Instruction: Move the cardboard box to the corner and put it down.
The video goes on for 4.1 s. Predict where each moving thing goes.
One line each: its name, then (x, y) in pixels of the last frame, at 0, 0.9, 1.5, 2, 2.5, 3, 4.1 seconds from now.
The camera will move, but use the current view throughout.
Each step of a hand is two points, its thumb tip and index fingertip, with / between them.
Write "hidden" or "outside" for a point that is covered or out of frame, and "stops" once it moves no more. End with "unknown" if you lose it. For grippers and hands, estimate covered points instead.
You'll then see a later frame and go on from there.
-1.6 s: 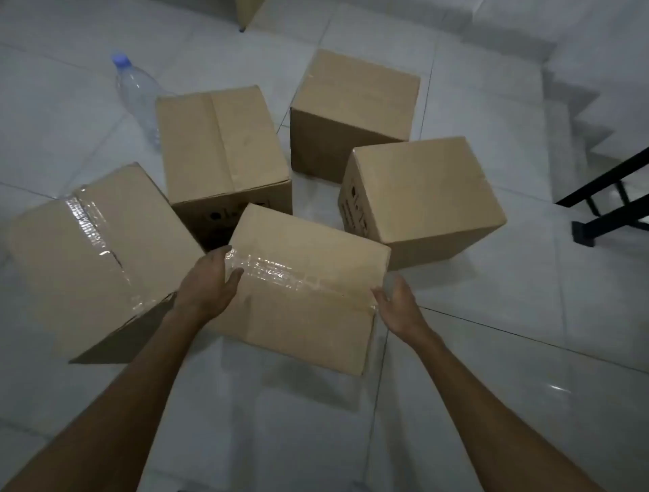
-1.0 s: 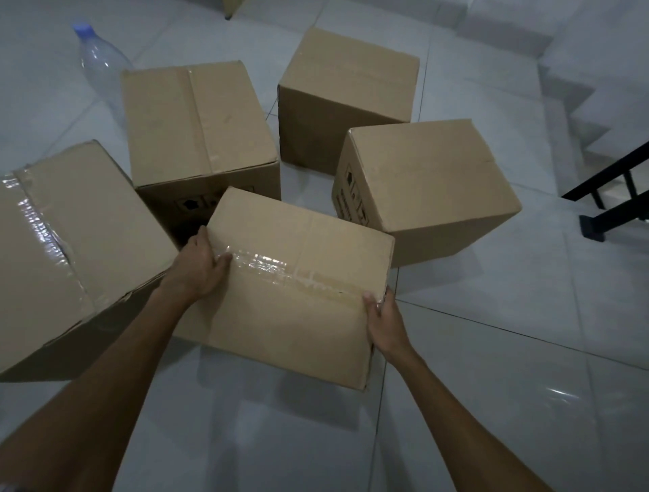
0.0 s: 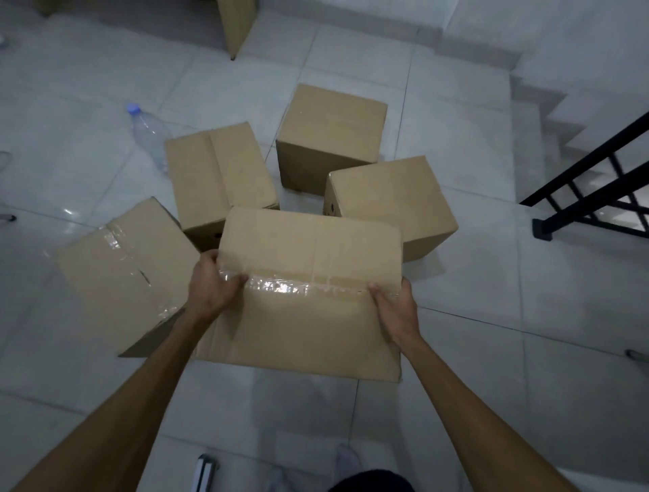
cardboard box with tape seam: (304, 292) (508, 50) outside outside outside outside outside
left hand: (249, 273)/(221, 254) outside outside outside outside outside outside
right hand: (372, 281)/(390, 272) outside outside outside outside outside outside

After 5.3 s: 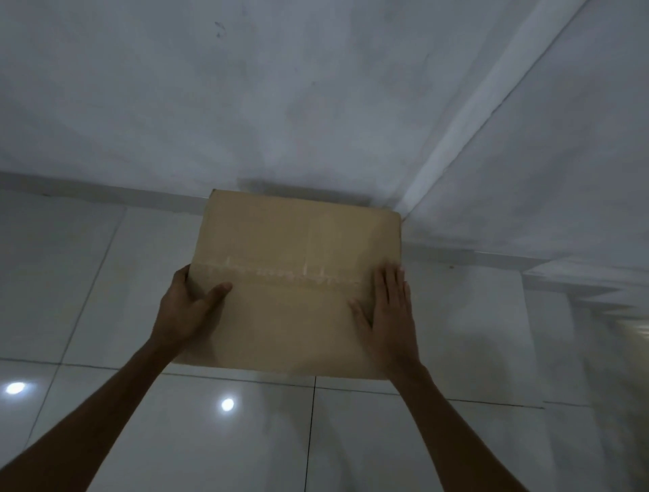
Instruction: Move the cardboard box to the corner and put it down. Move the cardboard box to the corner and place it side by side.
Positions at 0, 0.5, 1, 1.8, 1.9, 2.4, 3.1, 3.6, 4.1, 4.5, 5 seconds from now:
cardboard box with tape seam: (296, 284) (302, 263) (308, 254) (312, 249) (321, 245) stops
left hand: (228, 283)/(196, 264) (245, 250)/(213, 237) (249, 240)/(218, 228) (226, 287)/(190, 264) (215, 300)/(175, 278) (107, 473)/(59, 451) outside outside outside outside outside
right hand: (355, 299)/(382, 269) (363, 274)/(390, 244) (366, 263)/(391, 236) (366, 287)/(390, 253) (356, 293)/(379, 257) (254, 369)/(263, 319) outside outside outside outside outside

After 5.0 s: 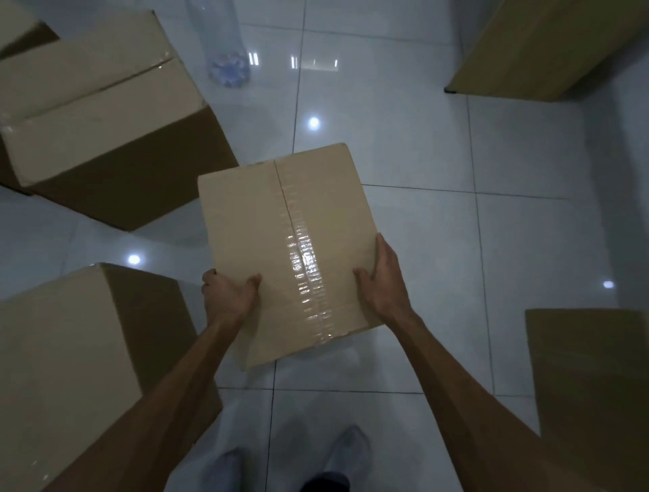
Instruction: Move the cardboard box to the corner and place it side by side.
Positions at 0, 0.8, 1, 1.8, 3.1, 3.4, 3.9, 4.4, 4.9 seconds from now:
cardboard box with shiny clear tape: (294, 254) (302, 255) (300, 254) (317, 255) (392, 247) (467, 218) (538, 196) (543, 223) (544, 235)
left hand: (258, 273)/(216, 273) (258, 208)/(241, 174) (278, 204)/(264, 169) (267, 219)/(241, 183) (393, 216)/(339, 176) (517, 141)/(453, 98) (636, 80)/(590, 39) (637, 125)/(611, 97) (627, 138)/(621, 115)
right hand: (358, 266)/(383, 236) (338, 313)/(390, 317) (332, 314)/(379, 328) (379, 284)/(400, 275) (545, 267)/(547, 280) outside outside outside outside

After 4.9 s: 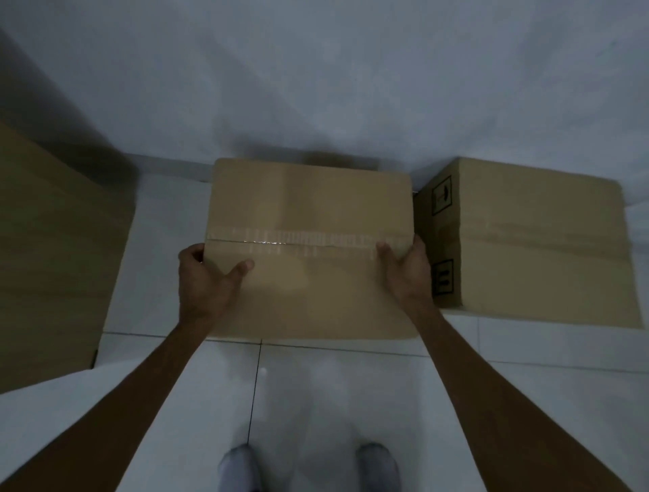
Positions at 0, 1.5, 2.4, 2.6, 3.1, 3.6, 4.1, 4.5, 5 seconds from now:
cardboard box with shiny clear tape: (311, 249) (391, 218) (512, 229) stops
left hand: (250, 263)/(207, 246) (298, 230)/(257, 211) outside outside outside outside outside outside outside
right hand: (382, 242)/(407, 232) (408, 240)/(431, 211) (301, 387)/(305, 332) outside/(238, 453) outside outside outside outside outside

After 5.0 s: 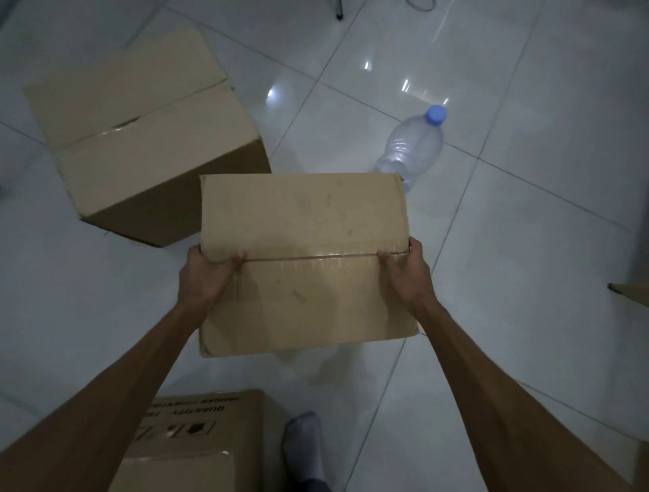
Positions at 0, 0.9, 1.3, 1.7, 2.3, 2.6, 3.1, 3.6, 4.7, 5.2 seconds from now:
cardboard box with dark flap seam: (307, 264) (602, 475) outside outside outside outside outside outside outside outside
left hand: (243, 248)/(210, 245) outside/(613, 436) outside unknown
right hand: (384, 247)/(403, 237) outside outside unknown

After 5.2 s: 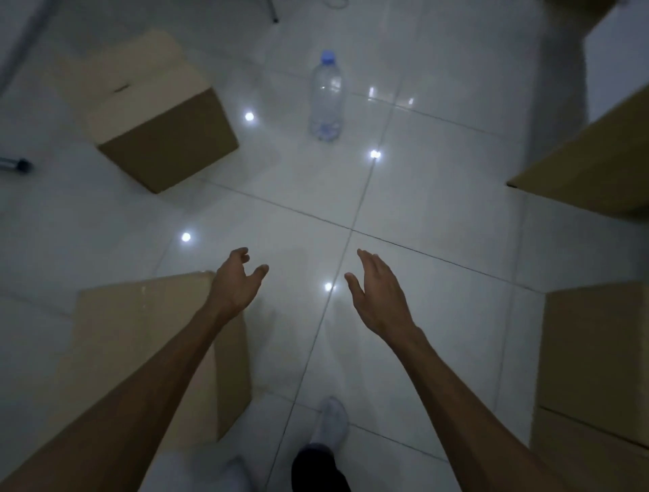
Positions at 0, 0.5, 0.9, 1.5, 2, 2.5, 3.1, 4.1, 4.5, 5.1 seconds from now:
cardboard box with creased corners: (152, 360) (152, 360) (152, 360) (156, 368) (170, 350) (229, 293) (427, 253) outside outside outside
left hand: (265, 265)/(244, 249) (120, 357)/(97, 351) (100, 425)/(72, 430) (130, 436)/(129, 459) (132, 424)/(134, 426) (153, 328)/(147, 329) (360, 210)/(349, 207) outside outside outside
right hand: (350, 272)/(363, 249) (217, 324)/(230, 295) (178, 327)/(184, 299) (154, 302)/(155, 274) (171, 294)/(185, 267) (275, 243)/(304, 231) (539, 275)/(570, 279) outside outside outside

